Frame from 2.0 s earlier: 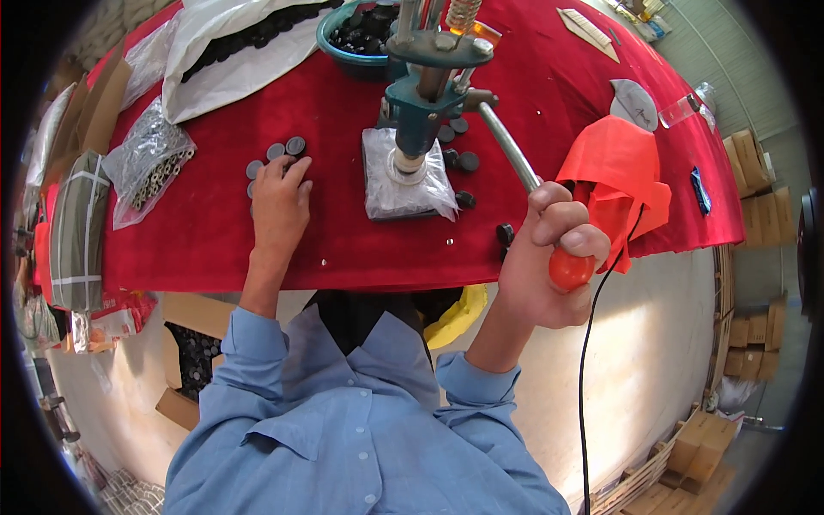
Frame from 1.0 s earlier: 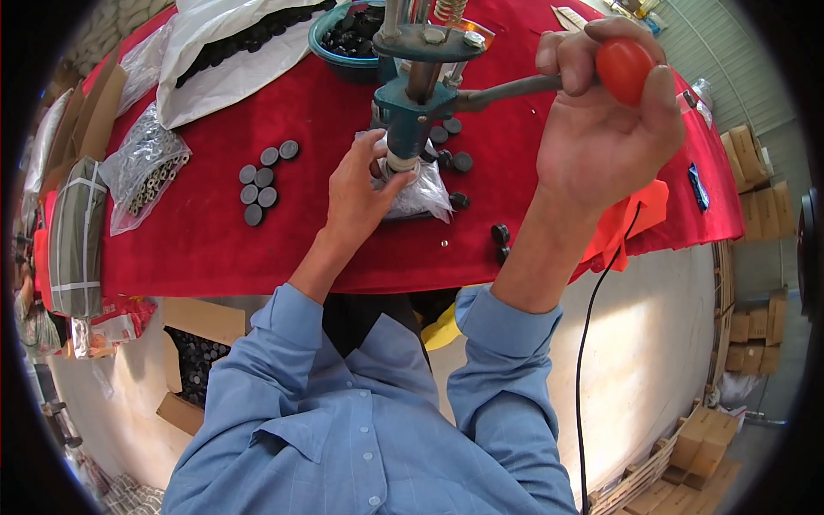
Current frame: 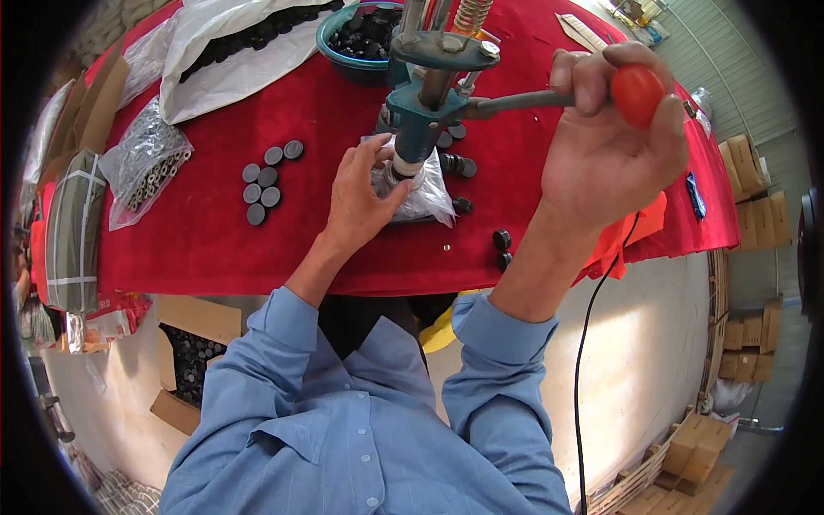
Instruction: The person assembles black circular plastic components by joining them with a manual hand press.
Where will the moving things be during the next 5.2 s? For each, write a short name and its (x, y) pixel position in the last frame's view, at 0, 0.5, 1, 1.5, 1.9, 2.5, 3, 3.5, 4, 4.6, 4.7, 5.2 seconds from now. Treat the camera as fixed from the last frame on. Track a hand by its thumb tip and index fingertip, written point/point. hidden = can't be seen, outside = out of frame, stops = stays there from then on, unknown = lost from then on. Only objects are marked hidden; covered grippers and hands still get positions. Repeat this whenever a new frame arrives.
press lever with red knob: (561, 98) (553, 140) (531, 192) (559, 131) (564, 117) (533, 189) (566, 97) (571, 96) (540, 48) (560, 75) (561, 75) (539, 163)
black plastic wheel: (294, 149) (294, 149) (335, 161) (382, 176) (399, 173) hidden hidden hidden hidden hidden hidden hidden
black plastic wheel: (273, 156) (273, 156) (273, 156) (273, 156) (273, 156) (331, 165) (388, 176) stops
left hand: (408, 184)/(390, 135) (409, 182)/(390, 136) (302, 163)/(301, 137) (390, 187)/(371, 137) (414, 182)/(391, 134) (284, 170)/(285, 146) (396, 188)/(382, 136) (397, 184)/(378, 123) (409, 180)/(381, 119) (419, 183)/(387, 123) stops
right hand: (689, 124)/(614, 52) (665, 227)/(617, 147) (590, 309)/(565, 252) (668, 201)/(617, 121) (686, 163)/(619, 80) (594, 313)/(562, 246) (684, 115)/(610, 41) (689, 92)/(604, 40) outside (689, 76)/(610, 14) (687, 79)/(610, 20) (643, 282)/(603, 211)

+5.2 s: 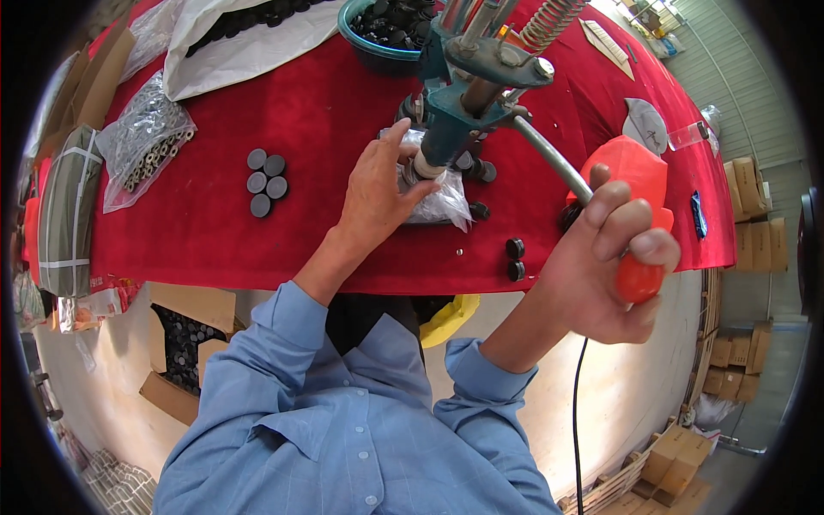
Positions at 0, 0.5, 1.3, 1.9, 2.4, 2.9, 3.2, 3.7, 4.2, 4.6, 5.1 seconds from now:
press lever with red knob: (579, 189) (562, 211) (599, 77) (601, 77) (607, 99) (594, 159) (593, 181) (581, 196) (569, 213) (614, 140) (603, 69)
black plastic wheel: (274, 165) (321, 165) (412, 170) (422, 176) (420, 174) (416, 173) (417, 174) hidden hidden hidden hidden
black plastic wheel: (260, 206) (260, 206) (260, 206) (260, 206) (260, 206) (260, 206) (260, 206) (260, 206) (257, 230) (341, 193) (414, 172)
left hand: (433, 186)/(409, 121) (304, 174)/(299, 144) (412, 184)/(405, 130) (425, 181)/(416, 129) (426, 182)/(419, 129) (422, 180)/(414, 130) (421, 179)/(414, 127) (404, 183)/(398, 140) (271, 214)/(266, 191) (347, 201)/(325, 161) (431, 181)/(412, 124)
right hand: (662, 319)/(637, 248) (611, 334)/(592, 283) (731, 64)/(713, 40) (721, 48)/(668, 9) (735, 106)/(673, 46) (708, 253)/(681, 179) (681, 292)/(664, 219) (649, 314)/(633, 258) (621, 329)/(604, 282) (728, 195)/(689, 113) (722, 55)/(688, 19)

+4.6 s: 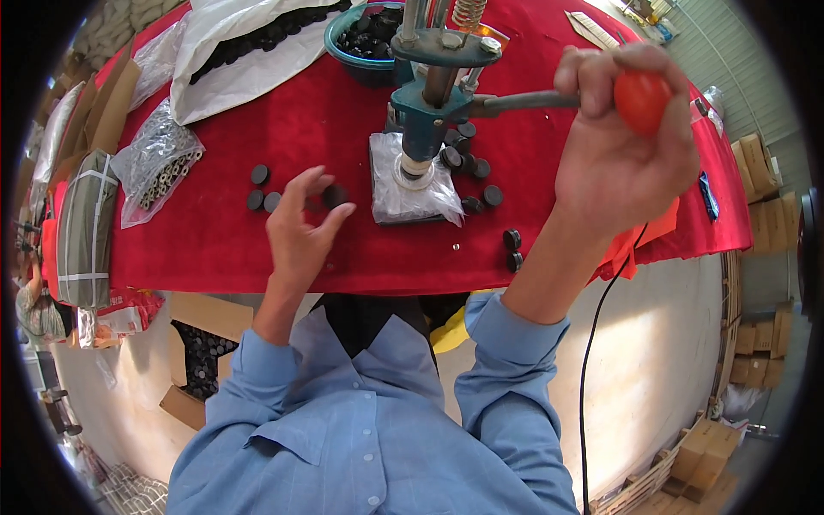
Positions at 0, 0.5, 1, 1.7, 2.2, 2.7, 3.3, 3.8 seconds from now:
press lever with red knob: (559, 99) (544, 38) (558, 78) (537, 188) (562, 162) (544, 51) (563, 79) (538, 184)
black plastic wheel: (335, 197) (403, 173) (412, 175) hidden hidden hidden hidden hidden
black plastic wheel: (273, 202) (273, 202) (273, 202) (276, 211) (352, 181) (403, 172) stops
left hand: (343, 205)/(319, 169) (421, 180)/(396, 128) (373, 182)/(359, 152) (284, 215)/(281, 196) (360, 188)/(330, 147) (417, 183)/(385, 137) (426, 181)/(396, 135) (423, 183)/(401, 136)
right hand: (695, 128)/(630, 54) outside (689, 76)/(614, 22) (595, 308)/(571, 260) (638, 256)/(597, 187) outside (686, 65)/(610, 18) (604, 291)/(580, 253)

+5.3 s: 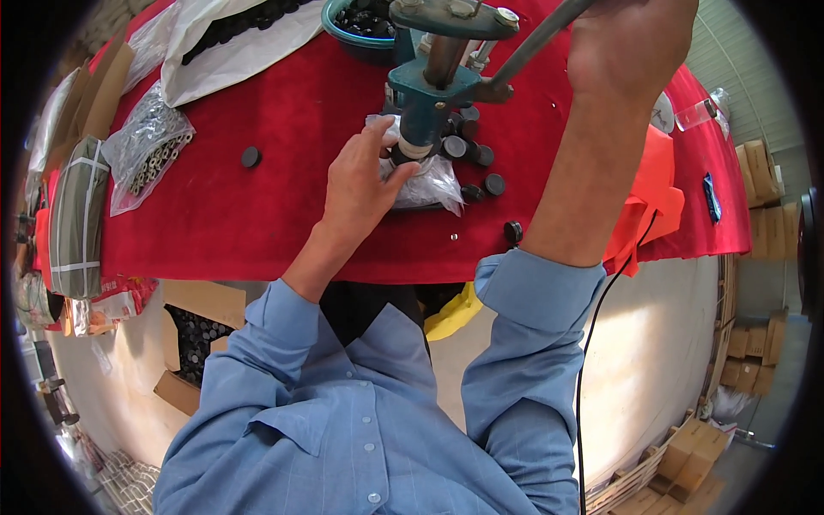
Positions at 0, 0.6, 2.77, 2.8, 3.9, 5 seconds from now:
press lever with red knob: (556, 23) (574, 38) (572, 29) (579, 32) (576, 122) (517, 69)
black plastic wheel: (251, 157) (251, 157) (406, 157) (409, 157) (389, 164) hidden
left hand: (413, 167)/(393, 119) (415, 169)/(394, 121) (422, 167)/(403, 120) (423, 167)/(404, 119) (400, 176)/(378, 129) (432, 210)/(432, 184)

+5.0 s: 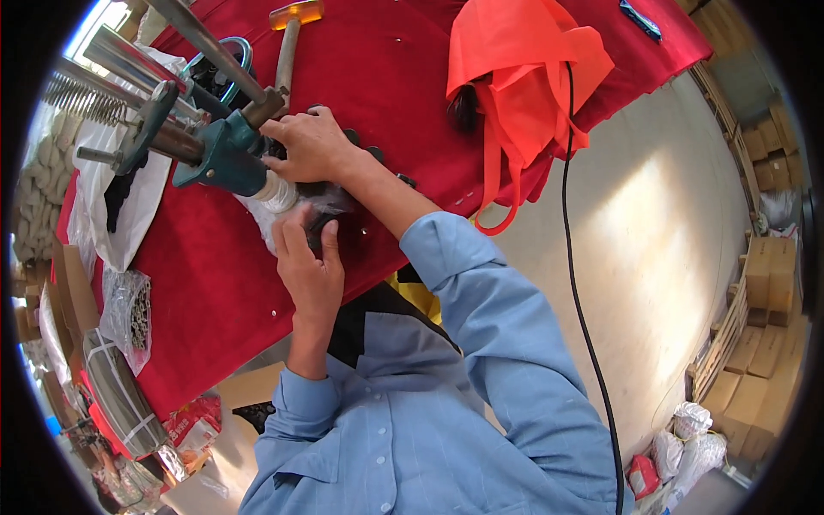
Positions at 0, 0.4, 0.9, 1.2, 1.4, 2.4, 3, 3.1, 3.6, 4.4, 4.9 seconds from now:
pair of black plastic wheels: hidden hidden hidden (353, 208) (344, 235) (365, 299) (377, 304) (377, 305) (373, 316) (372, 334) (346, 316)
pair of black plastic wheels: hidden hidden hidden (401, 185) (388, 187) (402, 276) (420, 302) (424, 305) (417, 307) (416, 330) (408, 307)
left hand: (330, 222)/(312, 203) (361, 201)/(340, 164) (394, 202)/(381, 164) (374, 233)/(359, 198) (361, 240)/(340, 212) (349, 278)/(364, 259) (376, 307)/(366, 288) (377, 310)/(368, 290) (381, 321)/(358, 300) (380, 336)/(363, 317) (326, 292)/(350, 284)
right hand: (271, 158)/(272, 139) (350, 122)/(346, 106) (434, 177)/(431, 149) (405, 196)/(395, 168) (388, 196)/(380, 166) (408, 252)/(389, 235) (393, 303)/(389, 274) (395, 304)/(390, 280) (387, 312)/(385, 291) (381, 335)/(378, 310) (431, 278)/(395, 256)

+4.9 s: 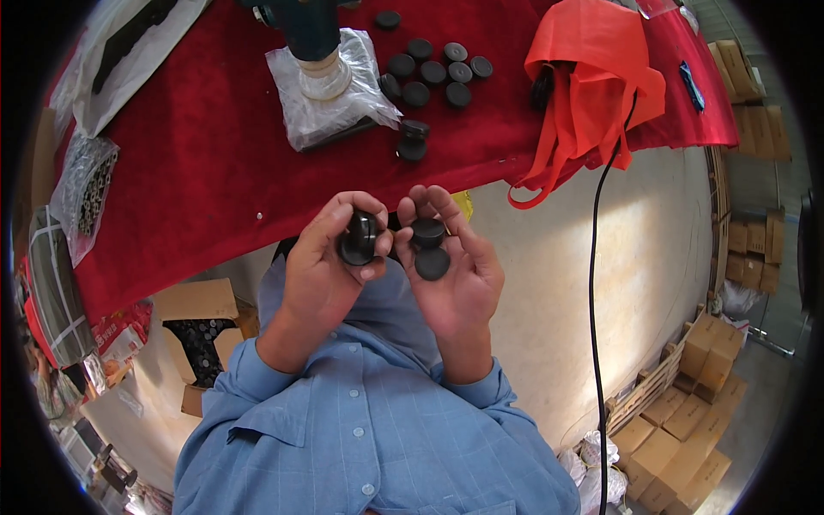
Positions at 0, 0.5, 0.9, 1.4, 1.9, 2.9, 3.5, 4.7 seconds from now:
pair of black plastic wheels: (359, 239) (380, 264) (369, 258) (373, 271) (376, 274) (395, 282) (398, 282) (378, 263)
pair of black plastic wheels: (430, 248) (443, 241) (430, 257) (447, 274) (428, 271) (423, 261) (427, 259) (427, 250)
left hand: (345, 205)/(374, 204) (396, 237)/(390, 237) (409, 264)/(399, 233) (419, 278)/(417, 249) (416, 274)/(421, 254) (404, 255)/(424, 232) (384, 231)/(429, 237) (417, 267)/(412, 240)
right hand: (467, 224)/(432, 189) (476, 222)/(446, 195) (413, 259)/(424, 235) (422, 275)/(472, 242) (412, 270)/(459, 233) (410, 258)/(475, 202) (415, 255)/(473, 196) (414, 266)/(479, 179)

